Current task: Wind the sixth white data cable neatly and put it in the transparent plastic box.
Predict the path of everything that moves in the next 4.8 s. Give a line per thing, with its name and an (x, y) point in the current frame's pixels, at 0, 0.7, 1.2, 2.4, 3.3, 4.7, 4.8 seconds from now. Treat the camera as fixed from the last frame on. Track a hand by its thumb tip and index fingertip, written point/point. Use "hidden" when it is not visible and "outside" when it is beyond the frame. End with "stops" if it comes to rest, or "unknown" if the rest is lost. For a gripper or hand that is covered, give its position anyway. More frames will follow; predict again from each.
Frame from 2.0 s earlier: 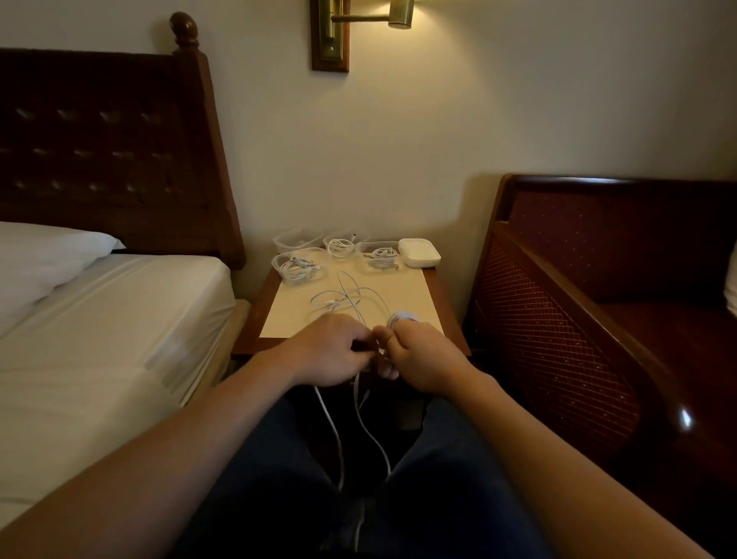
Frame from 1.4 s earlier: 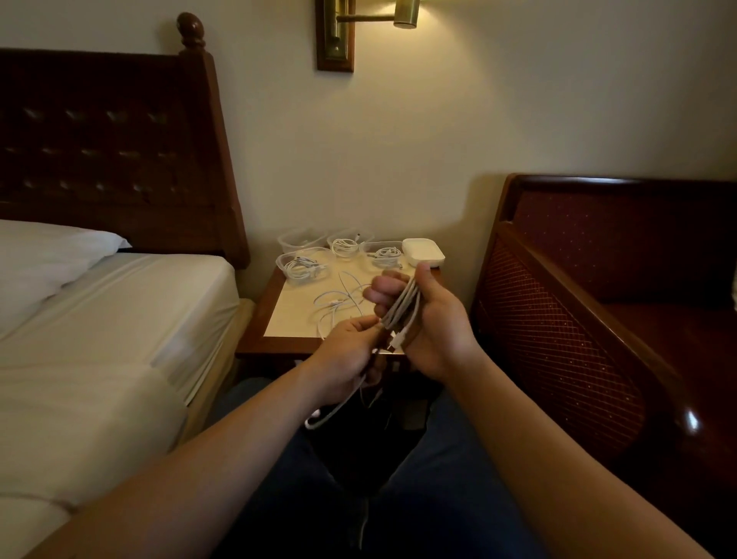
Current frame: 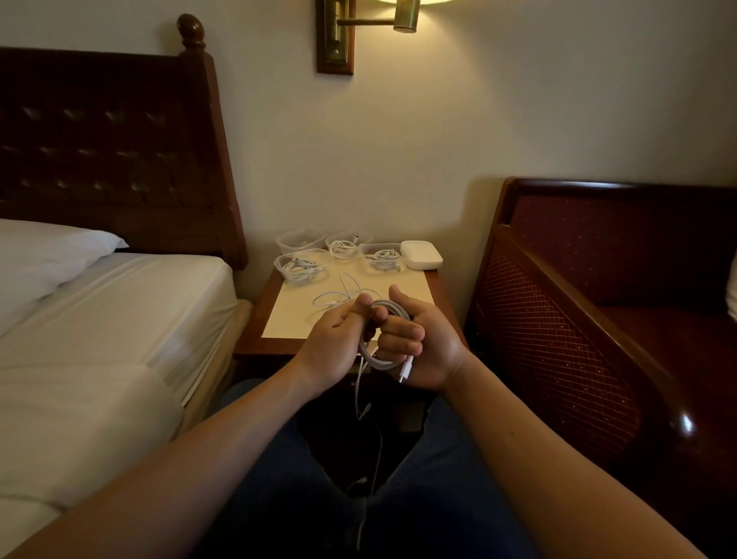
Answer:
white data cable: (386, 334) (364, 339) (368, 337) (359, 324) (362, 333) (369, 339) (365, 341)
left hand: (362, 296)/(384, 322) (351, 308)/(347, 326) (356, 301)/(357, 329) (347, 287)/(354, 318) (360, 297)/(356, 313) (347, 319)/(361, 313) (344, 317)/(357, 311)
right hand: (387, 287)/(378, 318) (389, 336)/(375, 338) (371, 338)/(381, 331) (377, 339)/(360, 347) (375, 320)/(365, 333) (379, 321)/(366, 329) (375, 322)/(360, 327)

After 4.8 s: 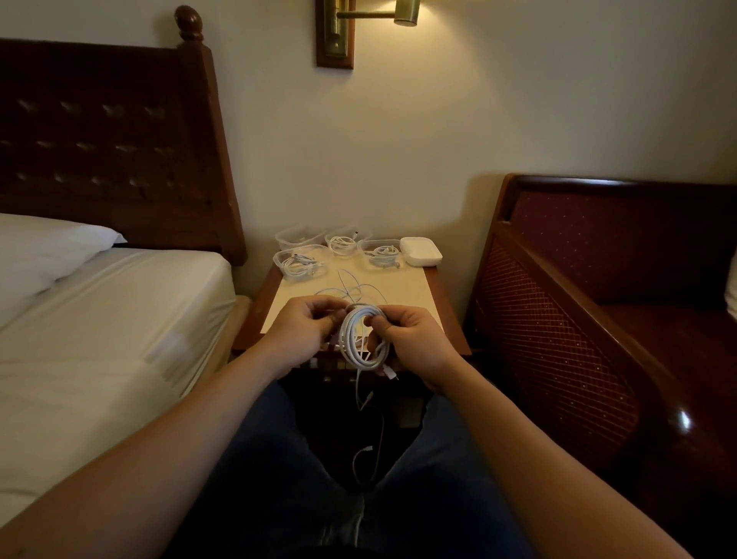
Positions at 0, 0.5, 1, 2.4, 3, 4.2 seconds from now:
white data cable: (364, 337) (372, 342) (365, 327) (372, 335) (366, 309) (379, 248)
left hand: (343, 312)/(357, 307) (355, 338)/(372, 337) (364, 311)/(369, 319) (351, 333)/(371, 334) (343, 299)/(360, 301) (352, 255)/(352, 255)
right hand: (374, 318)/(359, 323) (383, 325)/(367, 329) (381, 307)/(365, 312) (383, 316)/(376, 333) (384, 301)/(375, 308) (390, 241)/(385, 246)

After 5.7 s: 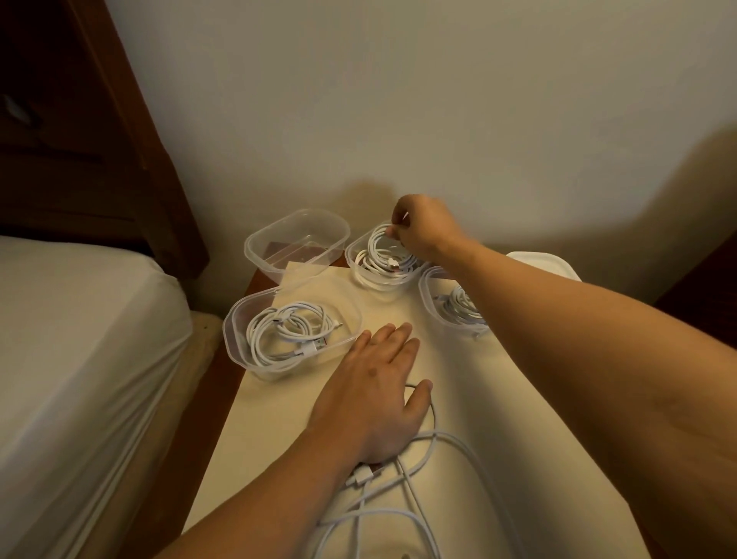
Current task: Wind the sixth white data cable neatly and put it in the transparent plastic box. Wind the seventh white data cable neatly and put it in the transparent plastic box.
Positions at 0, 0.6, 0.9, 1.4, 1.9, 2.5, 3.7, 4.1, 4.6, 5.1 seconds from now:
white data cable: (391, 248) (384, 258) (381, 257) (375, 258) (374, 258) (374, 258) (387, 263) stops
white data cable: (474, 463) (474, 463) (474, 463) (474, 463) (474, 463) (474, 463) (474, 463) (452, 422) (528, 402) (549, 393)
white data cable: (380, 501) (380, 501) (380, 501) (380, 501) (380, 501) (380, 501) (380, 501) (380, 501) (372, 491) (343, 474)
left hand: (429, 374)/(420, 326) (429, 375)/(419, 328) (429, 375)/(419, 327) (429, 375)/(420, 327) (429, 373)/(420, 326) (430, 375)/(420, 329) (430, 364)/(413, 373) outside/(426, 528) outside outside
right hand: (390, 231)/(399, 225) (373, 221)/(392, 242) (372, 265)/(390, 248) (380, 268)/(382, 245) (387, 268)/(386, 242) (386, 270)/(386, 252) (470, 408)/(460, 373) outside/(513, 555) outside outside

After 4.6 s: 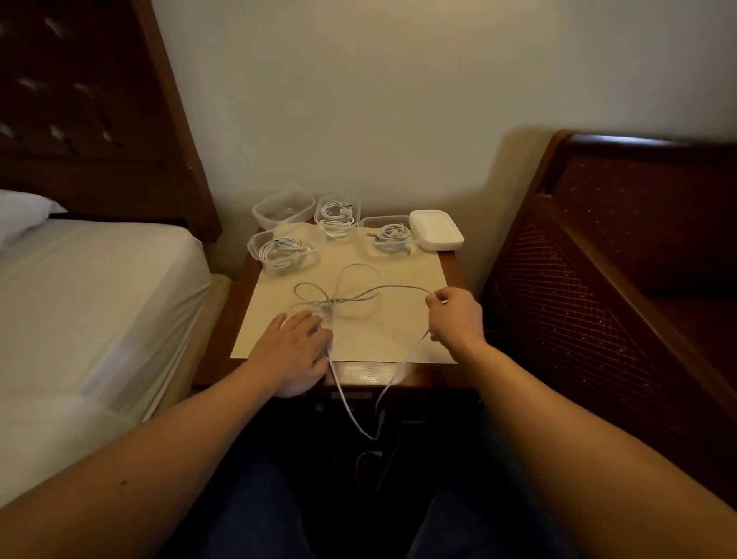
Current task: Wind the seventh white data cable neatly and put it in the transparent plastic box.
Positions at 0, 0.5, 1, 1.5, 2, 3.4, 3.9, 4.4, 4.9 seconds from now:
white data cable: (433, 302) (444, 294) (473, 282) (357, 336) (423, 304) (381, 341) (489, 271) (436, 261) (446, 253)
white data cable: (330, 311) (316, 304) (312, 293) (341, 290) (332, 315) (312, 299) (327, 319) (350, 314) (348, 306)
left hand: (331, 353)/(332, 338) (317, 349)/(314, 331) (275, 291)/(278, 285) (329, 243)/(325, 234) (322, 263)/(328, 254) (369, 323)/(370, 320) (272, 324)/(276, 320) (324, 311)/(342, 294) (317, 331)/(340, 333)
right hand: (432, 294)/(425, 304) (449, 289)/(441, 299) (481, 281)/(475, 279) (356, 317)/(348, 327) (436, 312)/(444, 290) (374, 324)/(396, 314) (511, 279)/(502, 269) (448, 265)/(434, 254) (454, 258)/(432, 244)

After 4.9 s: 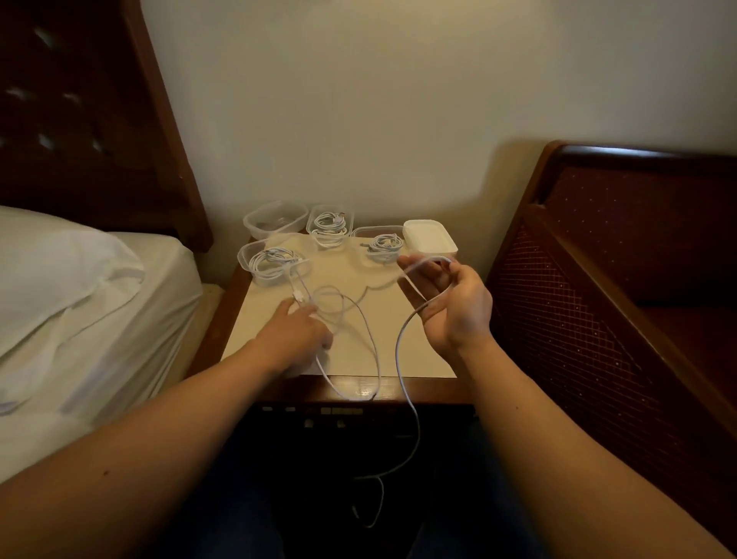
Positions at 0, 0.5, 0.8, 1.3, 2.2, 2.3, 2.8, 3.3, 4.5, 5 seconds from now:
white data cable: (440, 263) (431, 314) (413, 342) (383, 335) (403, 298) (409, 299) (461, 292) (419, 315) (408, 345) (384, 335)
white data cable: (340, 317) (318, 306) (359, 323) (350, 329) (339, 305) (339, 307) (336, 297) (335, 295) outside outside
left hand: (306, 343)/(330, 345) (346, 335)/(357, 311) (332, 298)/(349, 291) (341, 311)/(356, 299) (381, 361)/(377, 345) (380, 363)/(383, 345) (283, 330)/(286, 324) (332, 338)/(337, 329) (372, 416)/(382, 423) (314, 258)/(328, 263)
right hand: (445, 270)/(422, 256) (443, 273)/(429, 272) (415, 281)/(403, 286) (379, 289)/(373, 300) (410, 265)/(400, 290) (416, 266)/(408, 294) (495, 275)/(477, 286) (436, 293)/(437, 301) (471, 281)/(445, 294) (373, 358)/(352, 405)

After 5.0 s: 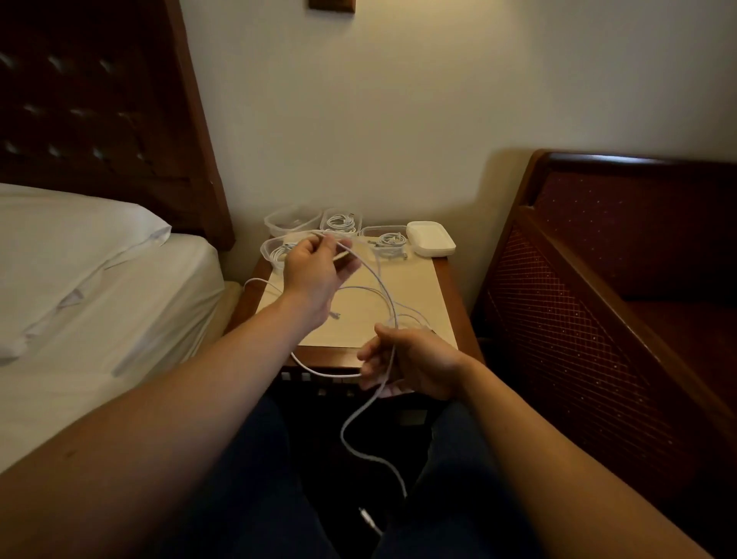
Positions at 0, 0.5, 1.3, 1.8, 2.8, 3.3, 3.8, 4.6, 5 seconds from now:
white data cable: (387, 300) (409, 300) (377, 308) (431, 278) (452, 337) (488, 286) (445, 349) (435, 348) (455, 343)
left hand: (331, 237)/(342, 242) (371, 315)/(380, 341) (334, 279)/(290, 255) (391, 244)/(403, 273) (422, 297)/(446, 321) (438, 368)/(449, 365) (450, 286)/(463, 304) (436, 353)/(433, 345) (447, 302)/(461, 314)
right hand: (378, 318)/(361, 356) (470, 263)/(431, 272) (420, 318)/(401, 325) (448, 266)/(430, 308) (437, 283)/(390, 293) (444, 280)/(438, 297) (457, 286)/(461, 338) (433, 313)/(429, 359) (487, 273)/(458, 312)

